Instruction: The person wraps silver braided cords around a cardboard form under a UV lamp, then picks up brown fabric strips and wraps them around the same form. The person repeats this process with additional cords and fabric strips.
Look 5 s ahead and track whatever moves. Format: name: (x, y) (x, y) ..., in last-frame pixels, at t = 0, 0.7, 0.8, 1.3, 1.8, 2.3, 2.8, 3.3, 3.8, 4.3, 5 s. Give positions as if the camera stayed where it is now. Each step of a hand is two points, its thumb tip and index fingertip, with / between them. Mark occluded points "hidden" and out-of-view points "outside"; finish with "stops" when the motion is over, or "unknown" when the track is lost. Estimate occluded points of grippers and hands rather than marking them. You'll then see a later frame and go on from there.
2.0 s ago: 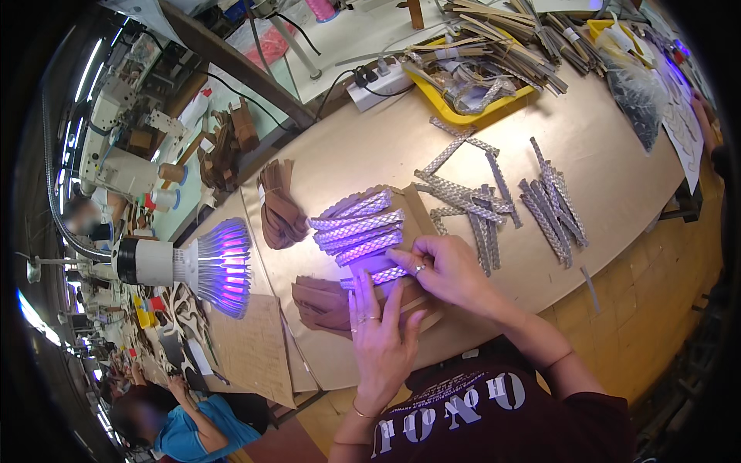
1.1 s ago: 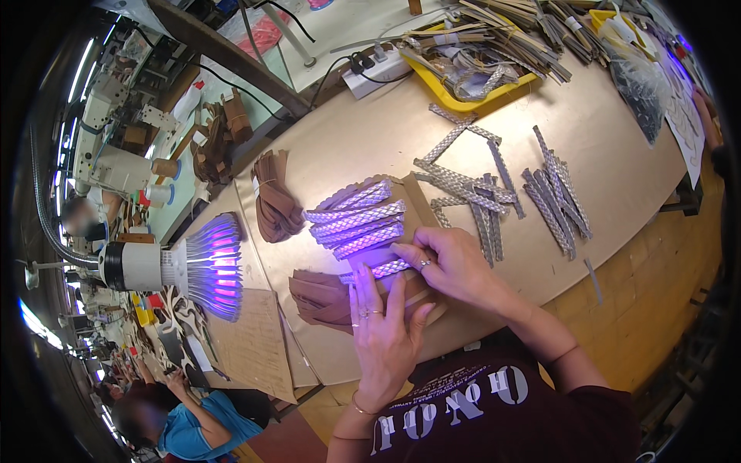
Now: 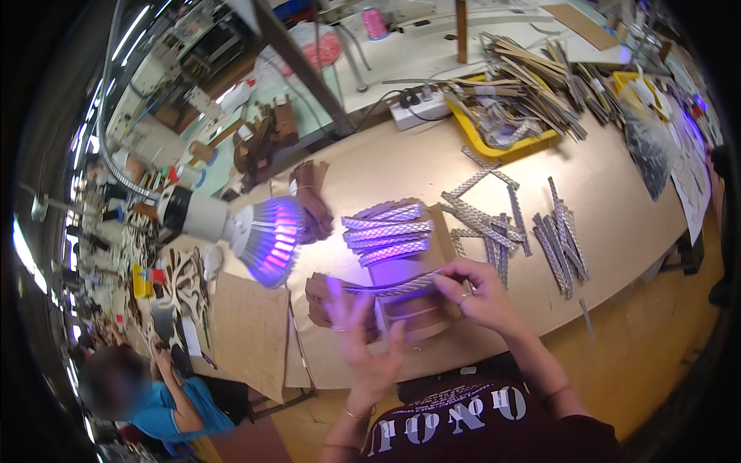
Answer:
silver braided cord: (399, 287) (410, 277) (410, 275) (398, 256) (398, 256) (412, 260) (412, 266) (401, 244) (395, 250) (398, 252) (401, 246)
left hand: (415, 320)/(377, 283) (376, 286)/(336, 257) (375, 282)/(337, 256) (360, 254)/(335, 245) (360, 260)/(339, 247) (372, 268)/(350, 246) (367, 271)/(340, 253) (362, 254)/(353, 248) (375, 267)/(361, 253) (401, 270)/(398, 251) (383, 286)/(378, 270)
right hand: (432, 280)/(431, 278) (464, 270)/(462, 282) (465, 270)/(464, 282) (450, 261)/(447, 271) (453, 261)/(451, 271) (471, 268)/(468, 278) (464, 265)/(464, 277) (438, 221)/(444, 229) (452, 259)/(455, 262) (453, 263)/(456, 263) (451, 245)/(446, 250)

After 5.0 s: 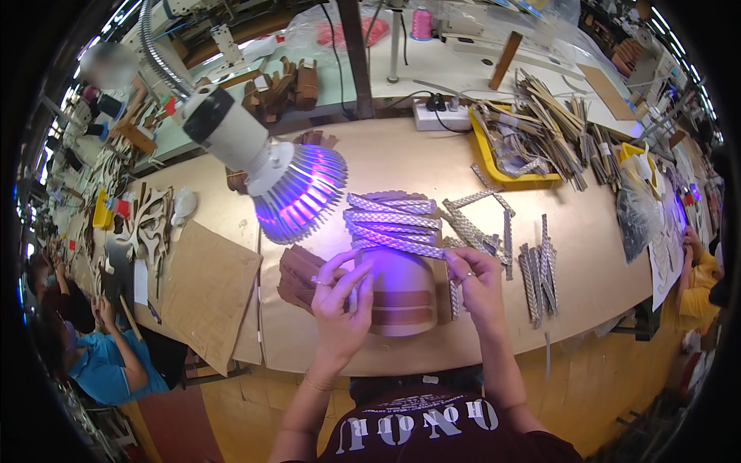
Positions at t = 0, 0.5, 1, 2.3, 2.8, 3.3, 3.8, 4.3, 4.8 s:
silver braided cord: hidden hidden hidden hidden (537, 292) (523, 292) (498, 300) (479, 287) (425, 277)
left hand: (372, 278)/(373, 261) (373, 298)/(374, 278) (371, 307)/(366, 297) (488, 350)/(501, 330) (534, 285)/(537, 266) (517, 282)/(519, 268) (457, 277)/(458, 256) (431, 271)/(433, 247) (376, 269)/(366, 240)
right hand: (447, 254)/(439, 258) (445, 256)/(436, 260) (427, 291)/(435, 281) (526, 293)/(533, 290) (532, 301)/(532, 291) (545, 289)/(536, 291) (539, 288)/(552, 278) (485, 309)/(493, 292) (522, 281)/(537, 247)

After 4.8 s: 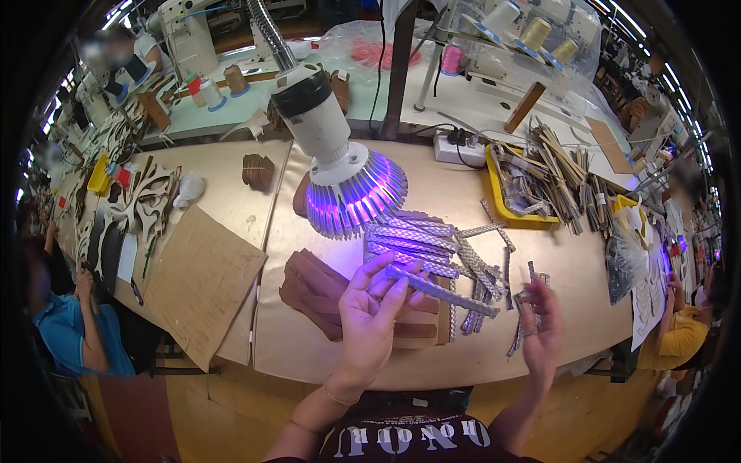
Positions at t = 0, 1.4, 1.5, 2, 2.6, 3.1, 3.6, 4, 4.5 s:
silver braided cord: (441, 294) (435, 375) (433, 374) (442, 374) (449, 398) (467, 411) (461, 408) (450, 351) (406, 297)
left hand: (397, 281)/(388, 253) (400, 392)/(407, 387) (401, 391)/(407, 386) (411, 397)/(413, 381) (456, 408)/(459, 398) (460, 419)/(464, 414) (456, 418)/(463, 407) (420, 360)/(423, 331) (383, 302)/(380, 279)
right hand: (521, 308)/(537, 278) (467, 376)/(467, 368) (464, 378)/(466, 364) (474, 377)/(483, 356) (478, 390)/(494, 363) (479, 404)/(482, 371) (486, 396)/(490, 366) (510, 344)/(529, 325) (429, 308)/(428, 294)

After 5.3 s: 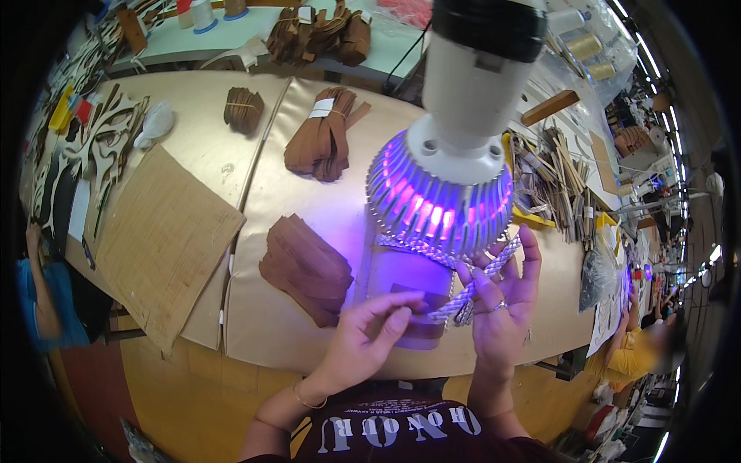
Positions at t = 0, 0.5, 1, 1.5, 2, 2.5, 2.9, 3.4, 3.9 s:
silver braided cord: (474, 285) (436, 315) (425, 307) (421, 304) (422, 303) (419, 302) (418, 300) (431, 304) (428, 307)
left hand: (409, 312)/(417, 300) (409, 318)/(414, 309) (399, 306)/(393, 290) (390, 303)/(377, 267) (387, 300)/(374, 269) (383, 296)/(370, 264) (388, 289)/(367, 265) (404, 320)/(409, 302) (389, 323)/(410, 309)
right hand: (478, 278)/(519, 229) (458, 312)/(466, 293) (425, 308)/(428, 292) (420, 305)/(432, 286) (419, 302)/(440, 287) (416, 299)/(439, 288) (412, 299)/(435, 287) (425, 304)/(448, 293) (448, 312)/(458, 318)

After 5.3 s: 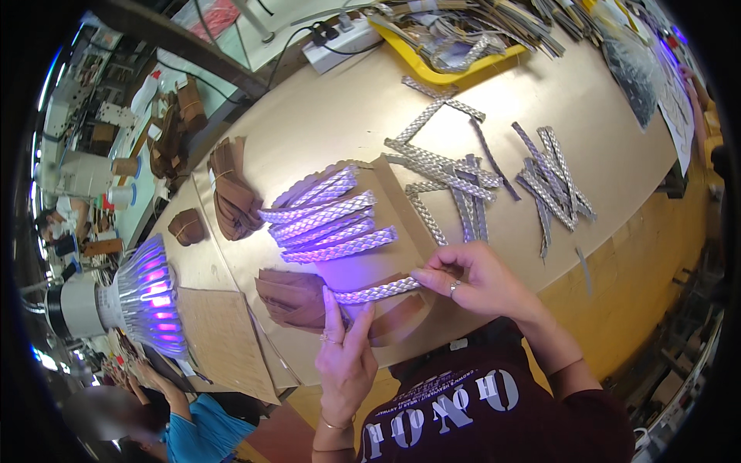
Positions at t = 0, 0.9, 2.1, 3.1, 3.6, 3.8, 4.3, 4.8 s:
silver braided cord: (376, 292) (372, 297) (370, 294) (374, 286) (342, 234) (335, 229) stops
brown fabric strip: (397, 316) (397, 316) (397, 316) (397, 316) (397, 316) (397, 316) (369, 308) (367, 286)
left hand: (361, 330)/(369, 301) (355, 342)/(370, 305) (358, 332)/(385, 299) (363, 328)/(390, 295) (332, 338)/(317, 322) (370, 325)/(354, 303) (350, 322)/(326, 309) (331, 331)/(312, 326)
right hand: (416, 279)/(426, 283) (410, 274)/(417, 282) (412, 277)/(420, 279) (412, 268)/(420, 263) (403, 211)/(410, 213) (424, 217)/(439, 198) (393, 300)/(404, 276) (539, 200)/(548, 192)

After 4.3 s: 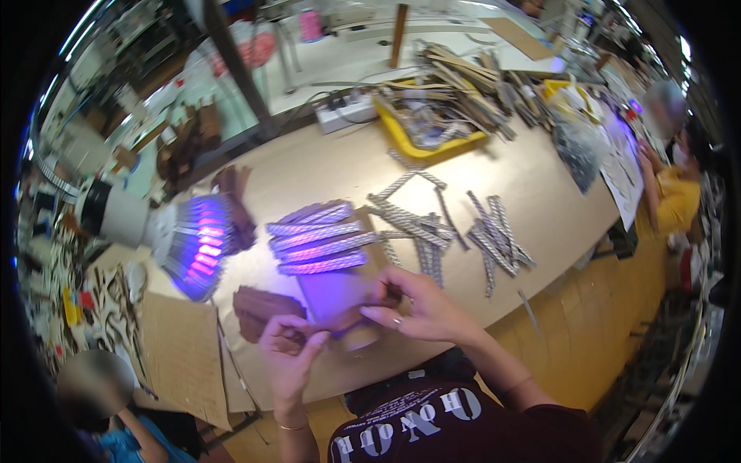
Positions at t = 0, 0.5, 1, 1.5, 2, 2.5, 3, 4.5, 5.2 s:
silver braided cord: hidden (490, 262) (489, 266) (458, 294) (420, 296) (447, 304) (418, 336) stops
brown fabric strip: (345, 319) (344, 301) stops
left hand: (324, 335)/(304, 322) (306, 342)/(291, 332) (477, 293)/(469, 264) (454, 287)/(452, 270) (412, 293)/(394, 259) (432, 322)/(438, 293) (445, 358)/(446, 330) (451, 360)/(453, 328) unknown
right hand: (366, 313)/(376, 295) (486, 252)/(494, 246) (494, 262)/(498, 263) (480, 281)/(483, 276) (462, 302)/(446, 289) (454, 308)/(446, 293) (457, 326)/(464, 327) (465, 320)/(468, 317) (462, 322)/(467, 320)

